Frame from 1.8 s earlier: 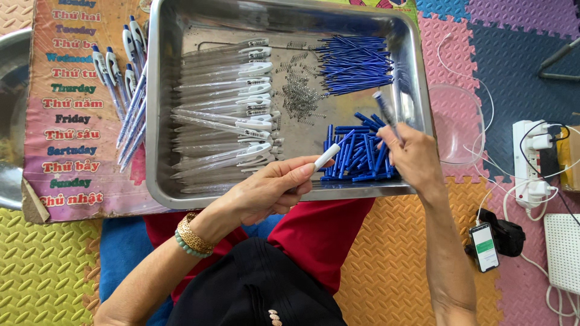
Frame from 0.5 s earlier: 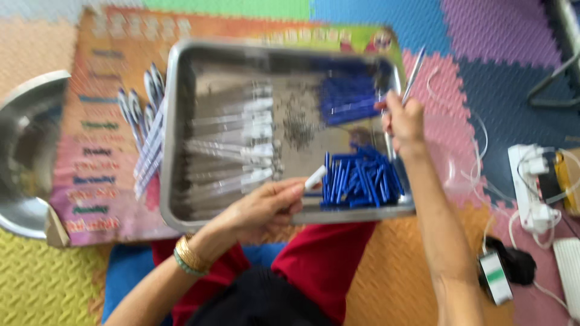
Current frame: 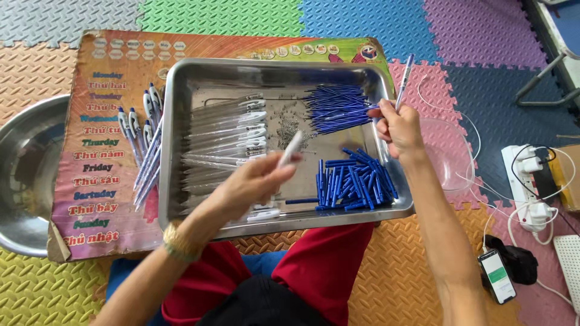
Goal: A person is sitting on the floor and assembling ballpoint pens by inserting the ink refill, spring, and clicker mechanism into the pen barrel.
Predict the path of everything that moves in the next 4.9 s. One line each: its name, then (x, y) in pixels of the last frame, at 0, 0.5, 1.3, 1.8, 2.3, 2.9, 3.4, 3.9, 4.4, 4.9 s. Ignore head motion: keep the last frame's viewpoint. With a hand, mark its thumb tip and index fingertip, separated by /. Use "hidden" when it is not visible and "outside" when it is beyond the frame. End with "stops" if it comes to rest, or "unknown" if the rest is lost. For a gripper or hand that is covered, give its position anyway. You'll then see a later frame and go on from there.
clear pen with blue end: (401, 91) (390, 91) (389, 93) (374, 130) (384, 150) (383, 149) (383, 156) (379, 158) (376, 159) (387, 159)
clear pen barrel with white top: (276, 174) (290, 130) (228, 109) (229, 121) (229, 120) (229, 120) (229, 120) hidden hidden hidden
left hand: (293, 169)/(301, 163) (308, 135)/(304, 135) (246, 126)/(251, 115) (235, 143)/(246, 131) (167, 141)/(156, 108) (175, 161)/(176, 129) (169, 152)/(150, 108) (172, 139)/(172, 114) (173, 145)/(175, 114) (156, 167)/(137, 143)
right hand: (381, 100)/(380, 105) (372, 102)/(371, 107) (375, 113)/(375, 105) (358, 148)/(355, 141) (367, 162)/(363, 156) (364, 166)/(358, 161) (363, 172)/(358, 166) (360, 173)/(355, 167) (357, 175)/(352, 171) (369, 171)/(352, 178)

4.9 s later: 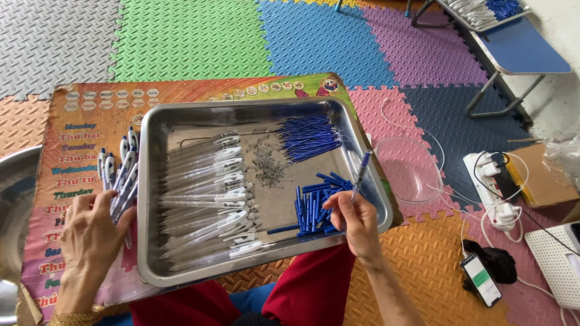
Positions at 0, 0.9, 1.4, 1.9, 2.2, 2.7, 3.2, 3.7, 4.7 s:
clear pen with blue end: (357, 183) (350, 188) (350, 187) (357, 196) (358, 200) (342, 209) (349, 205) (342, 214) (321, 259)
clear click pen with white top: hidden (118, 185) (107, 199) (239, 219) (261, 223) (265, 226) (270, 221) (271, 223) (272, 218)
blue plastic clicker tube: hidden hidden (139, 170) (259, 180) (277, 182) (278, 185) (282, 177) stops
left hand: (135, 214)/(115, 192) (121, 202)/(113, 210) (111, 211)/(107, 195) (239, 225)/(252, 219) (259, 219)/(277, 208) (264, 220)/(278, 212) (264, 207)/(281, 197) stops
right hand: (342, 196)/(328, 205) (339, 199)/(322, 213) (339, 199)/(322, 213) (352, 199)/(328, 209) (349, 203)/(328, 205) (309, 217)/(310, 216) (317, 207)/(316, 207) (296, 212)/(302, 209) (278, 224)/(281, 224)

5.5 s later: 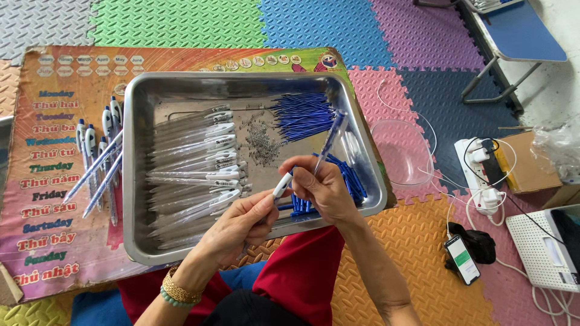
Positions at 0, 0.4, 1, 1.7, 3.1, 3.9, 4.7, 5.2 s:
clear pen with blue end: (326, 148) (343, 110) (335, 155) (310, 161) (353, 120) (338, 92) (383, 124) (364, 166)
clear click pen with white top: (267, 210) (267, 210) (261, 207) (250, 184) (228, 144) (201, 128) (188, 138) (188, 138)
thin blue ink refill: hidden hidden hidden (285, 180) (307, 138) (306, 116) hidden hidden
blue plastic clicker tube: (292, 172) (306, 156) (339, 176) hidden hidden hidden hidden hidden
left hand: (270, 197)/(290, 186) (271, 198)/(289, 188) (264, 191)/(283, 184) (265, 183)/(265, 183) (244, 146)/(241, 149) (218, 131)/(217, 124) (76, 156)/(71, 169) (120, 157)/(110, 143)
right hand: (296, 169)/(285, 167) (328, 129)/(318, 137) (332, 170)/(337, 168) (290, 165)/(275, 171) (335, 128)/(333, 126) (329, 104)/(325, 103) (357, 129)/(350, 129) (337, 170)/(329, 169)

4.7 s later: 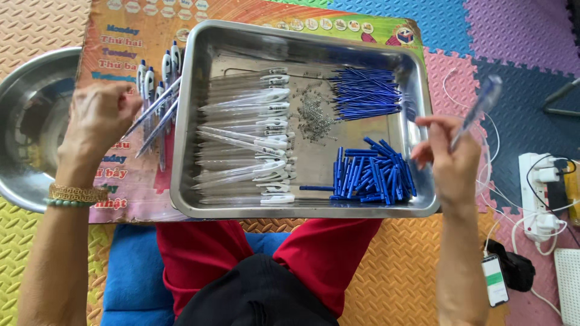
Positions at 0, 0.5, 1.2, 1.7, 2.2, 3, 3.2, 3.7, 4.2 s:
clear pen with blue end: (467, 122) (430, 167) (412, 181) (393, 216) (411, 214) (379, 191) (378, 193) (370, 213) (409, 192)
clear click pen with white top: (153, 107) (158, 108) (141, 114) (300, 185) (299, 176) (302, 185) (301, 187) (302, 181) (299, 180)
blue plastic clicker tube: hidden hidden hidden (309, 134) (311, 130) (322, 141) (321, 142) (322, 139) (322, 137)
left hand: (133, 99)/(127, 111) (173, 107)/(165, 91) (158, 103)/(157, 97) (293, 183)/(308, 163) (291, 176)/(304, 160) (301, 184)/(312, 163) (301, 184)/(312, 162) (301, 183)/(307, 159) (297, 171)/(309, 153)
right hand: (431, 123)/(422, 121) (397, 165)/(387, 162) (395, 174)/(373, 172) (399, 210)/(350, 212) (360, 186)/(367, 192) (323, 176)/(328, 177) (323, 176)/(329, 178) (315, 174)/(324, 180) (362, 157)/(348, 168)

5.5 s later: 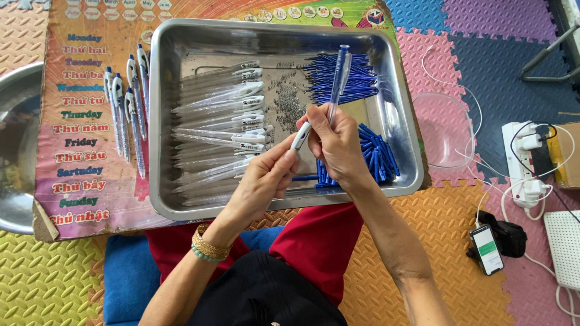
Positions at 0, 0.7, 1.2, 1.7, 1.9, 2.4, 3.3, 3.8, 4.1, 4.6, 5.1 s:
clear pen with blue end: (337, 91) (433, 58) (352, 132) (378, 97) (409, 89) (388, 85) (395, 66) (334, 91) (341, 81) (371, 81) (418, 155)
clear click pen with white top: (285, 167) (278, 182) (271, 183) (271, 180) (266, 181) (279, 141) (273, 113) (212, 85) (215, 81) hidden hidden
thin blue ink refill: hidden (323, 135) (319, 135) (332, 137) (345, 131) (335, 124) (353, 84) (341, 87) hidden hidden hidden
blue plastic clicker tube: (310, 120) (378, 94) (355, 154) hidden hidden hidden hidden hidden hidden hidden hidden
left hand: (292, 152)/(301, 130) (292, 167)/(306, 152) (285, 162)/(298, 152) (287, 166)/(301, 156) (287, 166)/(298, 154) (306, 148)/(306, 135) (297, 111)/(292, 108) (229, 88)/(224, 76) (238, 86)/(234, 76) (241, 86)/(240, 68) (114, 107)/(114, 114)
right hand: (312, 104)/(301, 122) (404, 69)/(390, 80) (345, 146)/(348, 147) (359, 116)/(351, 118) (386, 105)/(379, 108) (368, 101)/(362, 106) (379, 70)/(383, 61) (335, 109)/(337, 94) (339, 97)/(339, 88) (357, 97)/(357, 90) (414, 158)/(386, 167)

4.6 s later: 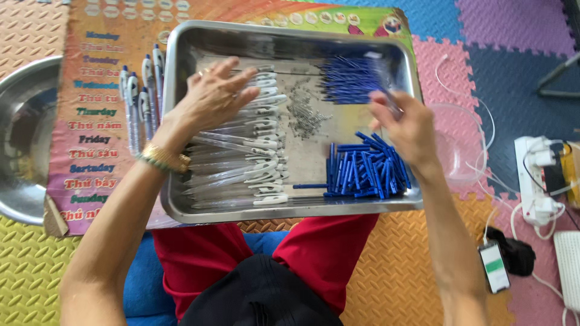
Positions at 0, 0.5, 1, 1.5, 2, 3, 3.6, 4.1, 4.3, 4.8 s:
clear pen with blue end: (388, 91) (434, 170) (414, 181) (391, 182) (372, 179) (347, 210) (356, 112) (390, 135) (400, 171) (370, 196)
clear click pen with white top: (135, 114) (136, 113) (111, 108) (267, 162) (290, 174) (289, 171) (292, 187) (295, 184) stops
left hand: (256, 89)/(255, 70) (128, 102)/(127, 109) (118, 110)/(123, 110) (262, 161)/(279, 144) (292, 174)/(306, 154) (295, 170)/(302, 147) (297, 169)/(315, 162) (298, 166)/(317, 163) stops
right hand: (373, 106)/(373, 99) (430, 173)/(399, 181) (424, 178)/(390, 177) (351, 178)/(359, 173) (320, 169)/(327, 170) (309, 176)/(311, 181) (322, 139)/(319, 148) (369, 140)/(334, 139) (383, 165)/(346, 173) (316, 178)/(326, 180)

